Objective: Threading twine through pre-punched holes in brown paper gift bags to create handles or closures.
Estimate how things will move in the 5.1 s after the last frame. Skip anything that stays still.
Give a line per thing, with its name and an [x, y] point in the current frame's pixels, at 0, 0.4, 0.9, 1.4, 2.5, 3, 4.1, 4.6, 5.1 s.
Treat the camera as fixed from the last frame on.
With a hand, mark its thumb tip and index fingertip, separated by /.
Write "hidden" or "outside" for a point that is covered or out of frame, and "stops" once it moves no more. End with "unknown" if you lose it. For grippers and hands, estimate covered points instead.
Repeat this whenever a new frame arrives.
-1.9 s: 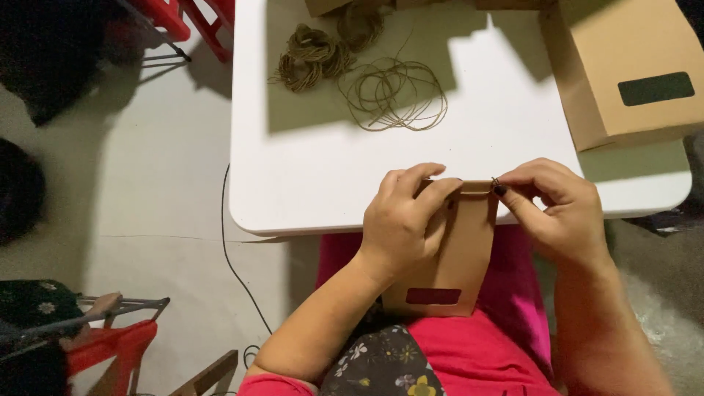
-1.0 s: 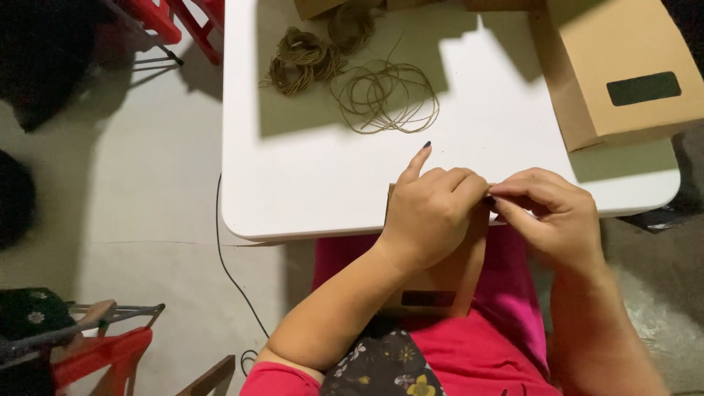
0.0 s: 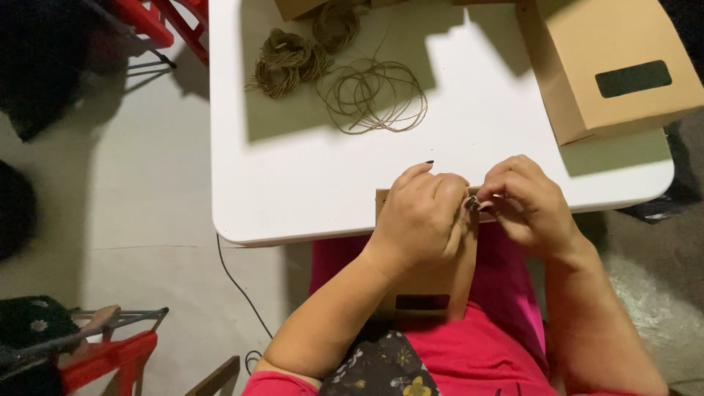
short piece of twine: [472, 200] [471, 200] [469, 203] [467, 204] [445, 194] [440, 202] [439, 209] stops
left hand: [464, 203]/[458, 201] [463, 204]/[460, 203] [463, 206]/[460, 203] [459, 207]/[456, 205] [420, 197]/[429, 199] [427, 194]/[429, 200] [434, 212]/[429, 215] [432, 211]/[429, 215] [440, 208]/[429, 219]
right hand: [485, 204]/[481, 199] [484, 203]/[483, 198] [481, 203]/[479, 202] [485, 212]/[477, 199] [461, 188]/[459, 192] [459, 190]/[450, 196] [450, 205]/[447, 206] [451, 199]/[448, 207] [445, 204]/[444, 206]

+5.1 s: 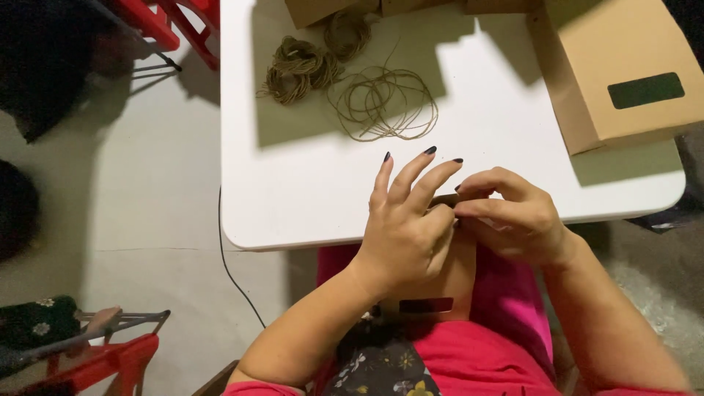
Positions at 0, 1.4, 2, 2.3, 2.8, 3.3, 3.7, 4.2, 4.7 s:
left hand: [452, 216]/[440, 226] [437, 225]/[436, 230] [419, 234]/[422, 224] [449, 226]/[428, 221] [445, 226]/[435, 237] [410, 209]/[406, 188] [408, 198]/[404, 203] [403, 206]/[406, 215] [399, 200]/[404, 212]
right hand: [456, 212]/[456, 214] [459, 218]/[457, 212] [462, 216]/[460, 209] [458, 218]/[459, 208] [460, 219]/[458, 218] [459, 214]/[456, 205] [483, 207]/[483, 188] [492, 212]/[486, 208] [474, 206]/[472, 217]

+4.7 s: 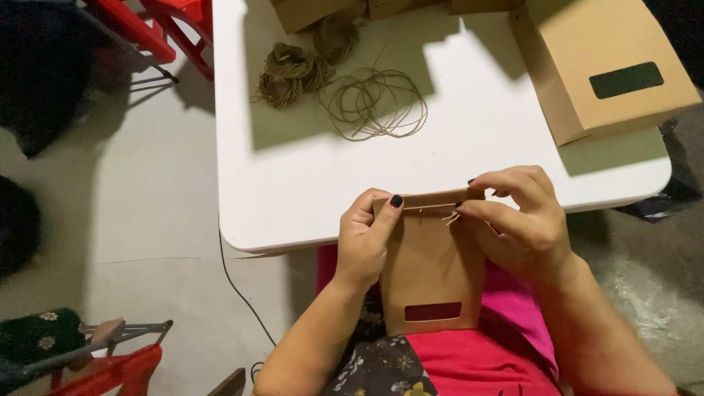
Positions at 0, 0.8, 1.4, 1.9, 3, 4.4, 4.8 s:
short piece of twine: [449, 207] [450, 203] [446, 195] [452, 198] [465, 202] [458, 209] [459, 213]
left hand: [393, 198]/[398, 209] [396, 194]/[398, 213] [392, 187]/[392, 205] [463, 222]/[435, 203] [466, 210]/[449, 220] [394, 205]/[414, 202] [391, 211]/[403, 216]
right hand: [465, 199]/[463, 209] [476, 206]/[475, 214] [468, 200]/[468, 188] [462, 200]/[461, 190] [466, 208]/[462, 200] [498, 203]/[492, 183] [498, 204]/[503, 186]

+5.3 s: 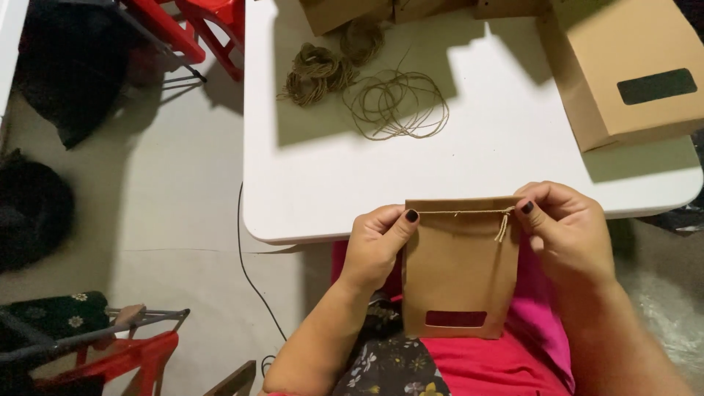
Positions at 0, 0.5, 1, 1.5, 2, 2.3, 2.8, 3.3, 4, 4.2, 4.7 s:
brown paper gift bag with window: [460, 267] [484, 239] [438, 230] [454, 226] [456, 234] [462, 249] [463, 264] [479, 260] [469, 262] stops
short piece of twine: [481, 211] [514, 173] [457, 166] [477, 164] [479, 171] [485, 184] [487, 204] [511, 203] [492, 207] [491, 210] [494, 216]
left hand: [415, 213]/[399, 240] [436, 247]/[426, 233] [383, 242]/[379, 230] [401, 247]/[397, 244] [405, 249]/[403, 242] [419, 257]/[407, 212] [422, 270]/[419, 228] [453, 275]/[436, 228] [432, 232]/[434, 213] [433, 224]/[437, 213] [433, 211]/[439, 195]
right hand: [519, 200]/[519, 209] [565, 165]/[555, 178] [494, 264]/[493, 231] [515, 251]/[512, 242] [510, 255]/[510, 245] [516, 257]/[516, 247] [517, 236]/[528, 199] [530, 227]/[533, 201] [520, 227]/[531, 198] [531, 215]/[535, 205] [529, 210]/[523, 215]

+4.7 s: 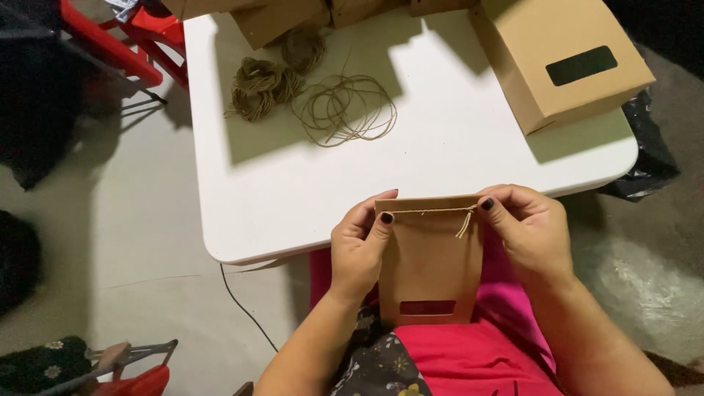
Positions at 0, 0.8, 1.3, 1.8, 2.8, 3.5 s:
brown paper gift bag with window: [429, 261] [478, 256] [511, 263] [561, 250] [661, 179] [608, 111]
short piece of twine: [448, 209] [503, 204] [549, 214] [596, 192] [662, 114] [580, 66]
left hand: [387, 212]/[393, 195] [435, 192]/[445, 201] [482, 191]/[490, 207] [524, 189]/[528, 187] [632, 184]/[631, 172] [600, 204]/[583, 161]
right hand: [481, 198]/[477, 204] [537, 199]/[533, 202] [586, 211]/[577, 221] [580, 271]/[603, 224] [674, 151]/[688, 140] [653, 124]/[676, 114]

